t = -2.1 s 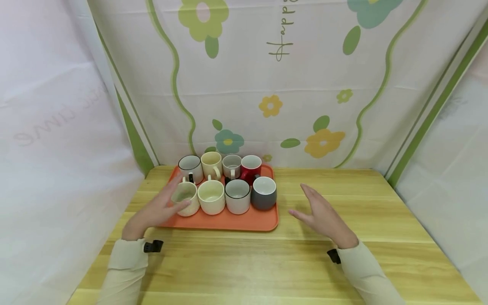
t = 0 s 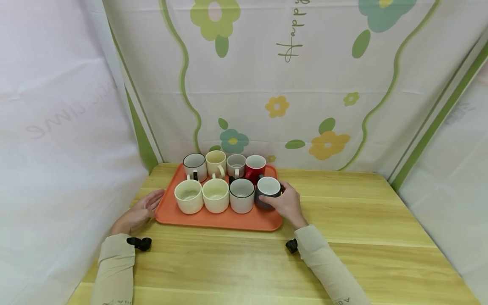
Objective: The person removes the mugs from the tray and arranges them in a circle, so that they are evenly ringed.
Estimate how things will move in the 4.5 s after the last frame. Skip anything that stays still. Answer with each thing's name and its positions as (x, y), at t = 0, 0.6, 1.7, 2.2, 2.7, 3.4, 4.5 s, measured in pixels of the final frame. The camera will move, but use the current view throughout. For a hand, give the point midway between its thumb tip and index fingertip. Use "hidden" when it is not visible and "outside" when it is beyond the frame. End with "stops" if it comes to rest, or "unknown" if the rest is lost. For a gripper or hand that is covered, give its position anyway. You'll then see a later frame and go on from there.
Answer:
dark gray mug: (268, 194) (268, 194) (297, 182) (302, 193) stops
right hand: (268, 191) (268, 190) (302, 178) (307, 189) (305, 191) (307, 184) (251, 188)

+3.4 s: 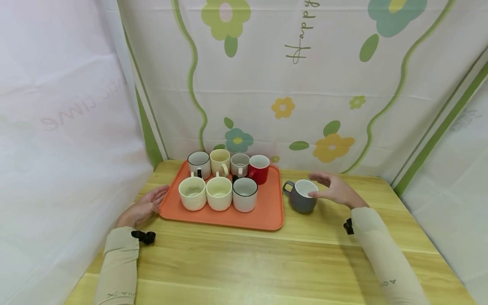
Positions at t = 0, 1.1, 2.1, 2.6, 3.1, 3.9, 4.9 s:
white mug with black rim: (245, 195) (245, 195) (244, 195) (250, 199) (267, 206) (324, 215) (333, 172)
right hand: (310, 185) (255, 187) (244, 192) (248, 196) (266, 204) (328, 211) (339, 165)

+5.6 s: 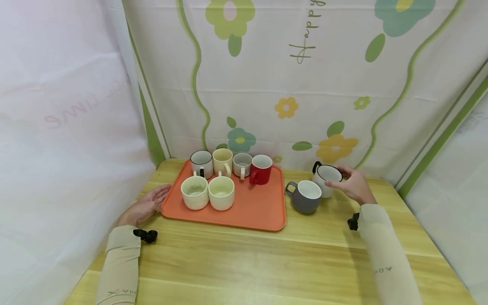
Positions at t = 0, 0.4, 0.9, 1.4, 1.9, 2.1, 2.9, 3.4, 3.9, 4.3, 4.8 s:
wide cream mug: (221, 193) (221, 193) (221, 193) (221, 193) (221, 193) (221, 193) (221, 193) (221, 193) (233, 201) (261, 212) (325, 213)
right hand: (331, 175) (329, 179) (332, 178) (321, 167) (271, 174) (255, 177) (221, 189) (219, 190) (231, 198) (261, 210) (328, 211)

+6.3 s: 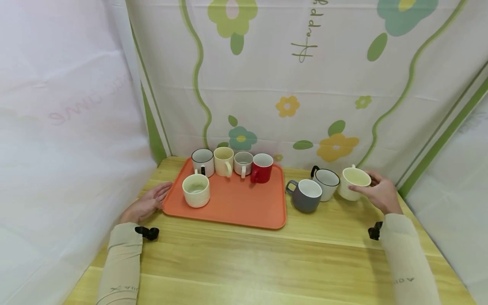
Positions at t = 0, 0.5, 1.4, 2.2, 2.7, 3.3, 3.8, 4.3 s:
wide cream mug: (196, 191) (196, 191) (196, 191) (196, 191) (196, 191) (196, 190) (198, 194) (213, 198)
right hand: (358, 182) (355, 186) (342, 167) (245, 178) (207, 186) (194, 188) (195, 191) (211, 196)

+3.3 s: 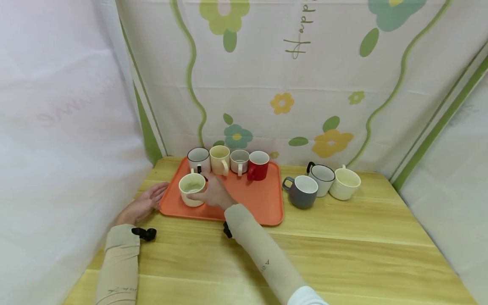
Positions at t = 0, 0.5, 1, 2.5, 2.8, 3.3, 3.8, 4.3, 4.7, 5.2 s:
wide cream mug: (192, 190) (195, 194) (210, 197) (390, 194) (383, 195) (371, 198) stops
right hand: (190, 188) (191, 191) (207, 195) (399, 193) (392, 193) (378, 197) (376, 199) (335, 178) (277, 178) (253, 173)

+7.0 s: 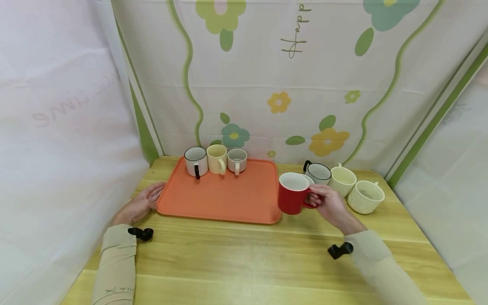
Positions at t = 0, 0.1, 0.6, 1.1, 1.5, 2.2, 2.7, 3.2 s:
red mug: (293, 193) (300, 195) (352, 210) (373, 220) stops
right hand: (315, 192) (323, 194) (376, 213) (401, 227) (402, 227) (394, 202) (323, 178) (259, 169)

